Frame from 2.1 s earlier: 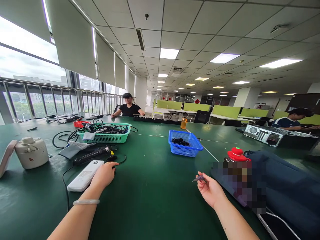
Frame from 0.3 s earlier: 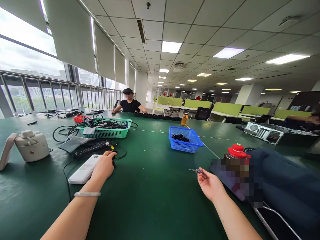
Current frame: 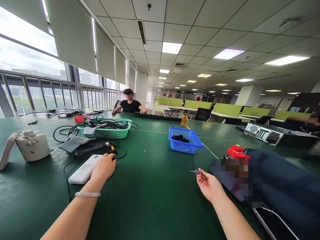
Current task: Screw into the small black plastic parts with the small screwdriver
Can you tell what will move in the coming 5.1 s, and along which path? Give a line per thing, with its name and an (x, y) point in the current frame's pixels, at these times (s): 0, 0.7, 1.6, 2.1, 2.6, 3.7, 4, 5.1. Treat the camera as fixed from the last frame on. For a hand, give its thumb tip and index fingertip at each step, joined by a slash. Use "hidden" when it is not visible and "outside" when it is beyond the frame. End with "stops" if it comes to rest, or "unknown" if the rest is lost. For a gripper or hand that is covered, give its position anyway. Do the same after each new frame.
small screwdriver: (197, 172) (194, 173) (191, 174) (190, 175) (190, 175) (190, 175) (188, 175) (187, 174)
black plastic housing: (114, 162) (113, 159) (114, 160) (114, 164) (113, 164) (114, 162) (113, 164) (162, 185)
left hand: (115, 159)/(114, 155) (115, 160)/(113, 159) (115, 161)/(116, 158) (115, 170)/(108, 163) (112, 163)/(110, 166) (114, 166)/(116, 157) (114, 168)/(116, 160) (163, 191)/(168, 182)
right hand: (200, 172)/(201, 169) (198, 172)/(198, 169) (195, 172)/(195, 170) (194, 173)/(193, 170) (194, 173)/(193, 170) (194, 173)/(193, 170) (194, 172)/(194, 169) (193, 165)/(195, 164)

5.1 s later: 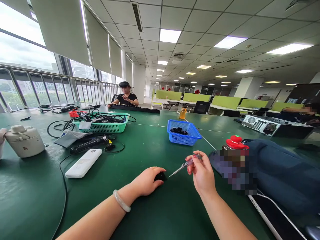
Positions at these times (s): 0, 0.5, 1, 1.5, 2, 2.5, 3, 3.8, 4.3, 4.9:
small screwdriver: (185, 165) (158, 186) (158, 194) (160, 191) (163, 188) (158, 192) (170, 181) (164, 188) (173, 178) (167, 188)
left hand: (161, 183)/(167, 173) (158, 181)/(168, 176) (159, 180)/(169, 174) (157, 179)/(166, 173) (158, 179)/(166, 174) (156, 179)/(166, 174) (159, 180)/(165, 175) (157, 179)/(165, 173) stops
right hand: (191, 156)/(194, 155) (154, 203)/(148, 204) (147, 209)/(155, 211) (146, 206)/(157, 205) (154, 193)/(161, 199) (149, 201)/(156, 204) (161, 182)/(167, 188) (157, 195)/(166, 199) (172, 177)/(170, 185) (164, 190)/(168, 197)

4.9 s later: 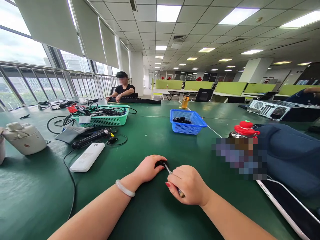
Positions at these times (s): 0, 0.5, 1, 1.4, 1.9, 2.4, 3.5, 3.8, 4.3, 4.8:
small screwdriver: (173, 179) (170, 180) (169, 179) (172, 175) (176, 166) (183, 162) (177, 163) (178, 161) (179, 160) (177, 157)
small black insert with metal contacts: hidden hidden hidden hidden hidden (164, 157) (174, 162) stops
left hand: (162, 167)/(167, 161) (161, 167)/(167, 161) (161, 167)/(167, 162) (160, 166)/(166, 160) (161, 166)/(165, 160) (161, 166)/(165, 154) (161, 169)/(166, 153) (162, 169)/(167, 160) stops
right hand: (170, 181)/(174, 187) (165, 182)/(171, 188) (165, 180)/(168, 185) (170, 177)/(174, 182) (175, 162)/(173, 170) (182, 157)/(180, 167) (178, 154)/(181, 162) (182, 155)/(185, 161) (179, 160)/(178, 160) (176, 154)/(177, 155)

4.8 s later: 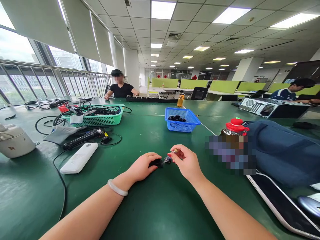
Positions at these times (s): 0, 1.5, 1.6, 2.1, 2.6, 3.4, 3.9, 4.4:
small screwdriver: (170, 155) (184, 150) (181, 153) (181, 154) (185, 155) (182, 156) (178, 158) (179, 158)
black plastic housing: (156, 163) (156, 162) (156, 162) (162, 166) (125, 152) (101, 145) (98, 152) (100, 150)
left hand: (157, 167)/(163, 158) (148, 154)/(153, 151) (151, 157)/(153, 157) (165, 173)/(169, 162) (124, 153)/(127, 150) (105, 144)/(103, 142) (97, 147)/(96, 145) (101, 148)/(100, 144)
right hand: (169, 152)/(171, 153) (189, 145)/(187, 144) (184, 147)/(182, 146) (187, 146)/(186, 146) (191, 146)/(189, 146) (188, 146)/(187, 146) (183, 148)/(182, 148) (184, 147)/(183, 147)

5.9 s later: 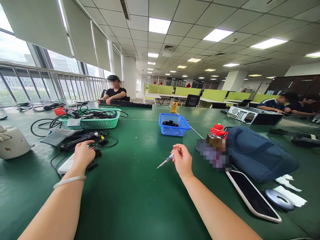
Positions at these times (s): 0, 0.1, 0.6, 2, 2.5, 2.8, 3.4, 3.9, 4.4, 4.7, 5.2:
small screwdriver: (170, 157) (170, 158) (170, 157) (178, 165) (174, 164) stops
black plastic housing: (98, 153) (98, 153) (99, 153) (101, 153) (101, 153) (101, 153) (100, 149) (99, 145) (102, 145) (105, 146) (103, 151)
left hand: (93, 146)/(94, 142) (93, 147)/(94, 143) (100, 146)/(97, 148) (102, 161)/(95, 160) (96, 161)/(96, 158) (96, 163)/(99, 159) (94, 147)/(97, 142) (96, 150)/(102, 145) (98, 150)/(106, 145) (100, 150)/(107, 146) (97, 153)/(103, 142)
right hand: (174, 148)/(173, 148) (174, 148)/(173, 148) (174, 148)/(173, 148) (172, 153)/(169, 153) stops

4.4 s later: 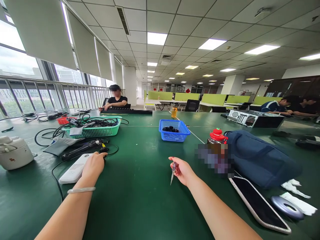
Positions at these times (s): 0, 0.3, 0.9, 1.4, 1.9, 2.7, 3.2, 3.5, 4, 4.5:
small screwdriver: (174, 169) (174, 170) (174, 170) (173, 170) (173, 170) (169, 160) (153, 182) (150, 184) stops
black plastic housing: (103, 153) (105, 155) (104, 159) (103, 161) (104, 160) (150, 170) (150, 172) stops
left hand: (99, 159)/(107, 154) (101, 159)/(108, 154) (98, 162)/(104, 151) (100, 159)/(103, 148) (99, 161)/(105, 149) (151, 175)/(154, 161) (150, 176)/(155, 168) stops
right hand: (172, 159)/(170, 159) (172, 158)/(170, 159) (173, 159)/(170, 159) (172, 159)/(170, 159) (172, 158)/(170, 159) (173, 152)/(174, 153) (152, 185)/(151, 188) (145, 202)/(145, 198) (145, 202)/(146, 197) (147, 193)/(149, 196)

